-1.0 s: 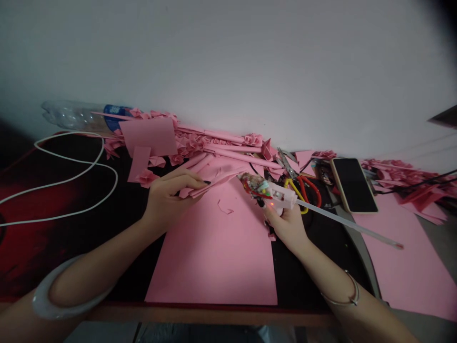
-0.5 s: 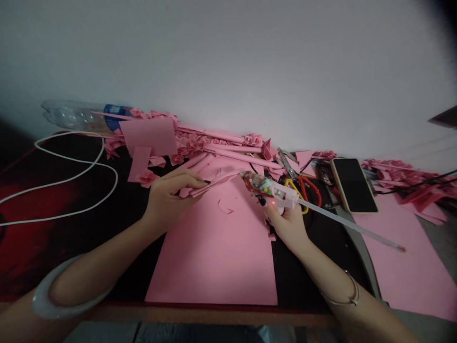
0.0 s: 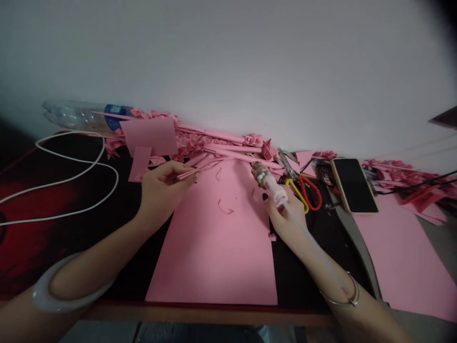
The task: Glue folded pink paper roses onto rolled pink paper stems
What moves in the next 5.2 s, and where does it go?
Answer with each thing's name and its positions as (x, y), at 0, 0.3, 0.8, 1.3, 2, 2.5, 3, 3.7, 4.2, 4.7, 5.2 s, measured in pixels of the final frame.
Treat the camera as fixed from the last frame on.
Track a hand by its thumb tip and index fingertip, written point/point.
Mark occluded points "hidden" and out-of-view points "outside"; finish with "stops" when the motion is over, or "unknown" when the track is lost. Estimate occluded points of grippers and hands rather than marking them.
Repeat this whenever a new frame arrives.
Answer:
white hot glue gun: (271, 187) (247, 195) stops
narrow pink paper leaf: (199, 169) (197, 165) (233, 193) (229, 189) (208, 166) (206, 160) (203, 163) (227, 190) (231, 206) stops
left hand: (199, 175)/(195, 174) (195, 171)/(188, 169) (216, 196)/(208, 194) (211, 192)/(204, 191) (198, 173)/(193, 171) (193, 169)/(190, 168) (193, 172)/(192, 169) (212, 195)/(205, 193) (218, 207)/(213, 208) (218, 204)/(220, 209) (218, 204)/(218, 212)
right hand: (269, 199)/(266, 191) (262, 207)/(258, 188) (262, 216)/(257, 189) (271, 206)/(272, 213) (279, 197)/(274, 207) (216, 202)/(216, 199) (238, 187)/(239, 190) (281, 190)/(283, 167) (254, 209)/(249, 208) stops

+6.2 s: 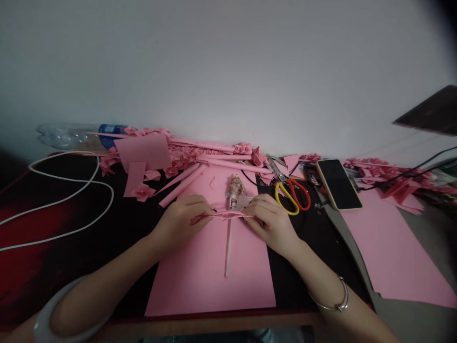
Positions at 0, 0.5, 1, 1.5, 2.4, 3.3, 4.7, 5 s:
narrow pink paper leaf: (226, 214) (229, 206) (231, 202) (242, 194) (263, 179) (249, 198) (259, 223) (259, 225)
rolled pink paper stem: (183, 187) (183, 187) (183, 187) (183, 187) (183, 178) (189, 196) (234, 226) (233, 230)
left hand: (211, 214)/(215, 220) (213, 211)/(217, 201) (206, 198)/(207, 194) (177, 175)/(186, 180) (189, 186)/(198, 178) (202, 199)/(202, 199) (222, 224)/(217, 229) (224, 231)/(217, 228)
right hand: (245, 216)/(241, 217) (248, 210)/(247, 213) (253, 206)/(251, 210) (261, 200)/(257, 204) (272, 189)/(272, 191) (264, 202)/(267, 206) (244, 225)/(249, 228) (241, 230)/(246, 231)

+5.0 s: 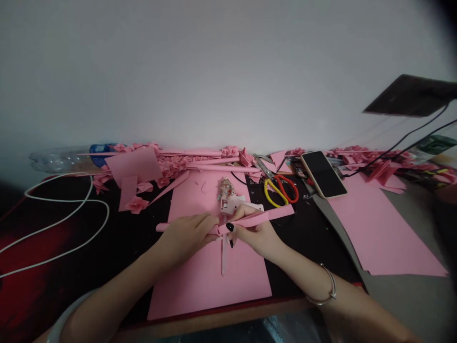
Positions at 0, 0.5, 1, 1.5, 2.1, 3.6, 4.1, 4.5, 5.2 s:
narrow pink paper leaf: (247, 221) (247, 221) (247, 221) (247, 219) (250, 225) (248, 229) (250, 218) (263, 209) (258, 202)
rolled pink paper stem: (224, 229) (224, 230) (223, 230) (223, 229) (226, 230) (226, 231) (227, 221) (234, 208) (229, 204)
left hand: (216, 231)/(211, 229) (217, 234)/(215, 228) (214, 235)/(211, 231) (215, 235)/(212, 232) (217, 233)/(212, 235) (220, 233)/(214, 230) (217, 227)/(219, 217) (199, 209)/(200, 212) (198, 208)/(195, 214)
right hand: (228, 227)/(234, 228) (228, 228)/(236, 228) (229, 225)/(235, 227) (229, 225)/(236, 227) (231, 228)/(236, 232) (225, 230)/(230, 237) (232, 219)/(237, 225) (242, 204)/(251, 213) (241, 201)/(246, 205)

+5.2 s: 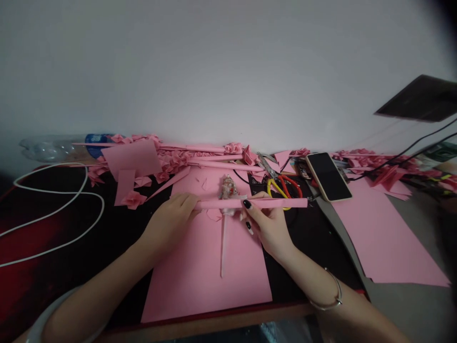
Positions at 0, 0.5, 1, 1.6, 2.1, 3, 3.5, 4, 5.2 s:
narrow pink paper leaf: (262, 203) (259, 205) (242, 190) (241, 193) (235, 199) (153, 142) (203, 158) (185, 152) hidden
rolled pink paper stem: (232, 204) (229, 205) (204, 191) (206, 193) (203, 200) (154, 178) (186, 187) (177, 177) (141, 222)
left hand: (198, 206)/(195, 212) (199, 207)/(196, 213) (183, 190)/(183, 193) (184, 195)/(186, 196) (189, 202)/(191, 204) (159, 169)/(165, 188) (187, 190)/(187, 202) (179, 194)/(176, 172) (159, 216)/(168, 210)
right hand: (246, 202)/(250, 205) (242, 204)/(249, 213) (265, 187)/(265, 195) (259, 191)/(262, 200) (253, 196)/(256, 204) (186, 175)/(187, 183) (229, 174)/(219, 171) (188, 176)/(182, 179) (251, 193)/(246, 191)

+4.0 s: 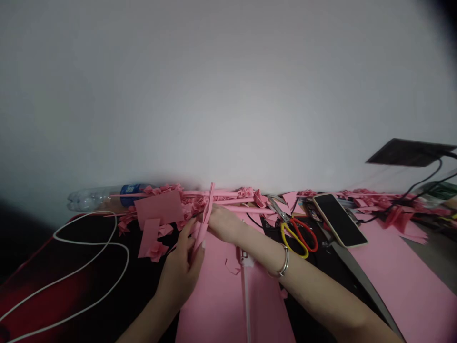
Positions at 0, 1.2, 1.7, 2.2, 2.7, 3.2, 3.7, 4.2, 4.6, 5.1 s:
white hot glue gun: (248, 255) (248, 255) (248, 255) (252, 250) (267, 247) (261, 249) (248, 245) stops
rolled pink paper stem: (202, 232) (168, 286) (164, 273) stops
narrow pink paper leaf: hidden (254, 228) (224, 248) (203, 242) (202, 241) (198, 239) (228, 263) (230, 266) (228, 265) (227, 257)
left hand: (203, 248)/(199, 224) (182, 273)/(190, 263) (228, 238)/(235, 245) (211, 234)/(211, 238) (213, 235)/(210, 237) (208, 234)/(202, 232) (231, 254)/(226, 260) (238, 258)/(231, 270) (233, 258)/(227, 265) (226, 250)/(221, 254)
right hand: (206, 223)/(201, 227) (269, 245)/(263, 242) (256, 264)/(255, 263) (265, 261)/(257, 245) (266, 256)/(262, 257) (265, 258)/(259, 247) (261, 280)/(251, 265) (261, 283)/(249, 277) (263, 286)/(247, 275) (265, 282)/(256, 264)

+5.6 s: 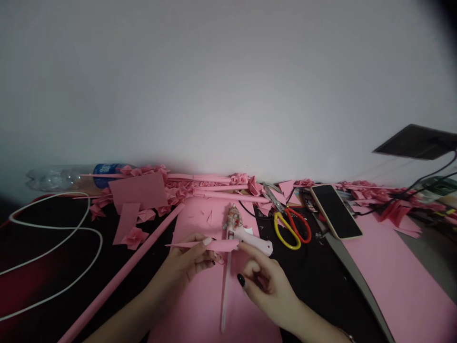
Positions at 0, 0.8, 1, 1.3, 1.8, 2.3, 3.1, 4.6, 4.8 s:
white hot glue gun: (236, 235) (236, 235) (236, 235) (236, 235) (236, 235) (236, 235) (236, 235) (238, 235) (249, 234)
narrow pink paper leaf: (207, 245) (210, 246) (211, 247) (210, 243) (210, 246) (208, 243) (206, 246) (194, 237) (200, 244)
left hand: (212, 241)/(207, 247) (213, 240)/(209, 246) (212, 240)/(208, 244) (211, 238)/(204, 241) (214, 240)/(210, 245) (212, 238)/(210, 242) (209, 237)/(206, 245) (208, 235)/(203, 253) (204, 232)/(205, 253)
right hand: (243, 280)/(234, 246) (248, 268)/(239, 253) (252, 264)/(240, 255) (252, 264)/(239, 249) (247, 278)/(238, 259) (245, 281)/(236, 256) (239, 296)/(229, 273) (254, 250)/(248, 229) (258, 248)/(251, 232)

